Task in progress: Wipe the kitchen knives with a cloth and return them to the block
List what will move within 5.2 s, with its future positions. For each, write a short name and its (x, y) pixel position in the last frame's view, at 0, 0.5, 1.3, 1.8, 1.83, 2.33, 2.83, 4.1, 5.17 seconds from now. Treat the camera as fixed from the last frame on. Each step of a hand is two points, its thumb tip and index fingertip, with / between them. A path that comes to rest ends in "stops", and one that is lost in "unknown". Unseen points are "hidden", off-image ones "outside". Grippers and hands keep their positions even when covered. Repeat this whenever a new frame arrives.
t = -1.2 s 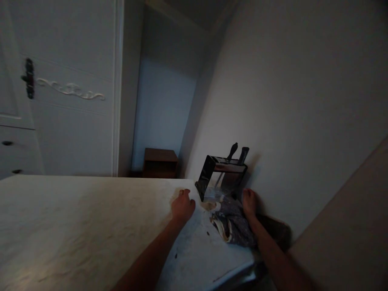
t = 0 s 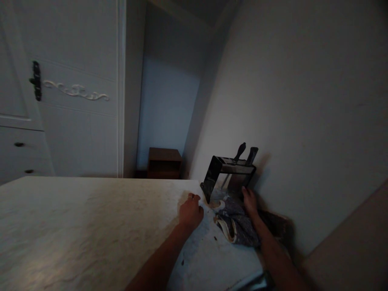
black and steel knife block: (228, 179) (228, 179) (228, 179) (229, 177) (229, 177) (223, 176) (211, 178) (91, 186) (20, 179)
black-handled cleaver: (244, 170) (244, 170) (244, 170) (245, 169) (245, 169) (239, 169) (225, 168) (110, 171) (45, 162)
left hand: (198, 208)/(200, 200) (198, 208)/(200, 201) (201, 207)/(203, 198) (210, 205)/(205, 190) (211, 205)/(206, 189) (207, 200)/(201, 184) (191, 205)/(188, 186) (39, 234)/(47, 212) outside
right hand: (243, 187)/(241, 187) (241, 188)/(241, 186) (240, 188)/(241, 186) (241, 189)/(241, 187) (241, 189)/(241, 188) (237, 188)/(237, 186) (225, 192)/(227, 189) unknown

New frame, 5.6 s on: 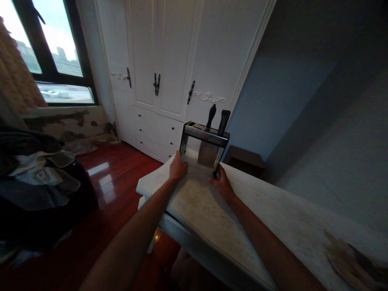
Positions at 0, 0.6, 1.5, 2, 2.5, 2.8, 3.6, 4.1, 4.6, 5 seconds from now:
brown patterned cloth: (358, 265) (358, 265) outside (269, 202) (231, 178) (232, 179) (236, 184) stops
left hand: (184, 164)/(180, 151) (178, 161)/(175, 154) (251, 204)/(254, 204) (256, 202)/(260, 206) (254, 197)/(252, 203) (249, 195)/(250, 199) (263, 206)/(258, 211) (284, 217)/(286, 221) (277, 211)/(281, 214) (275, 208)/(279, 211)
right hand: (209, 178)/(215, 163) (223, 191)/(225, 176) (370, 269)/(364, 266) (261, 198)/(261, 194) (225, 182)/(225, 176) (239, 178)/(236, 173) (293, 193)/(297, 209) (305, 200)/(303, 211) (288, 199)/(291, 203) (287, 202)/(287, 201)

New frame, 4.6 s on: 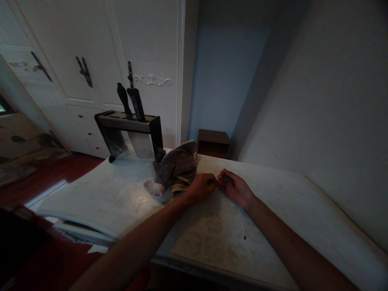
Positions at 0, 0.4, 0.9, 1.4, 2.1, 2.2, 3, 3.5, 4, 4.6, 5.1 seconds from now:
left hand: (213, 185)/(218, 186) (212, 182)/(216, 184) (210, 181)/(215, 182) (211, 182)/(213, 184) (212, 183)/(214, 184) (212, 183)/(214, 184) (212, 184)/(214, 185) (212, 185)/(214, 186) (212, 185)/(214, 186) (208, 181)/(212, 183) (191, 177)/(181, 161)
right hand: (222, 171)/(223, 173) (222, 173)/(221, 172) (222, 173)/(220, 172) (221, 175)/(219, 173) (219, 176)/(218, 174) stops

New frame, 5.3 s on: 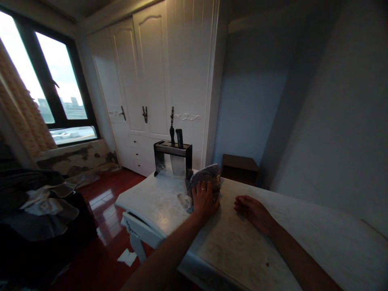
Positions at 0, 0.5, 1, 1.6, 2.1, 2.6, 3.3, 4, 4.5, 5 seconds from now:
brown patterned cloth: (203, 185) (214, 190) (226, 194) (224, 197) (239, 199) (257, 206) (253, 209) stops
left hand: (217, 200)/(209, 182) (213, 195)/(214, 187) (209, 188)/(212, 184) (209, 191)/(212, 186) (214, 188)/(217, 186) (228, 204)/(225, 202) (204, 183)/(202, 184) (179, 142)/(174, 141) (183, 141)/(180, 141) (183, 133)/(180, 133)
right hand: (239, 199)/(238, 198) (237, 199)/(237, 197) (246, 192)/(247, 188) (241, 193)/(236, 192) (261, 187)/(258, 185) unknown

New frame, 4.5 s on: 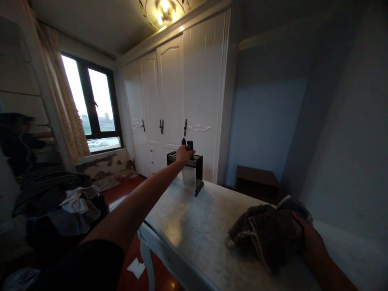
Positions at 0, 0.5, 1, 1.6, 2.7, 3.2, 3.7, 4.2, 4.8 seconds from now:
brown patterned cloth: (269, 231) (268, 230) (268, 231) (257, 234) (257, 233) (260, 232) (260, 227) (256, 219) (260, 220)
black-handled cleaver: (189, 167) (190, 162) (190, 128) (234, 158) (257, 201) (267, 202) (264, 197) (261, 191) (261, 193)
left hand: (194, 152)/(191, 151) (194, 144)/(192, 144) (193, 109)/(190, 110) (225, 149)/(220, 147) (242, 223)/(248, 212) (249, 220)/(250, 211) (246, 216)/(245, 206) (243, 211)/(241, 202) (245, 211)/(243, 203)
right hand: (288, 214)/(287, 213) (285, 213)/(285, 214) (285, 213)/(284, 214) (280, 208)/(269, 205) (288, 205)/(265, 198) (279, 205)/(264, 202) (277, 205)/(267, 201) (277, 209)/(266, 204) (265, 226)/(263, 211)

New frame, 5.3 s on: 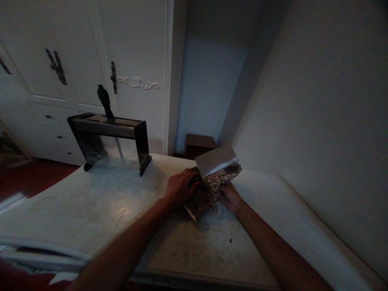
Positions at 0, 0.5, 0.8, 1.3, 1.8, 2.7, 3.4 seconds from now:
brown patterned cloth: (210, 188) (210, 192) (213, 186) (220, 183) (220, 183) (216, 185) (217, 181)
black-handled cleaver: (213, 162) (222, 165) (218, 165) (209, 165) (209, 168) (211, 165) (208, 165)
left hand: (199, 183)/(198, 173) (203, 188)/(204, 177) (197, 183)/(199, 173) (187, 175)/(189, 169) (189, 178)/(189, 171) (190, 179)/(189, 170) (189, 178)/(186, 174)
right hand: (212, 188)/(213, 179) (211, 182)/(210, 180) (217, 175)/(218, 172) (233, 169)/(234, 170) (232, 172)/(232, 170) (224, 176)/(223, 172) (228, 171)/(229, 169)

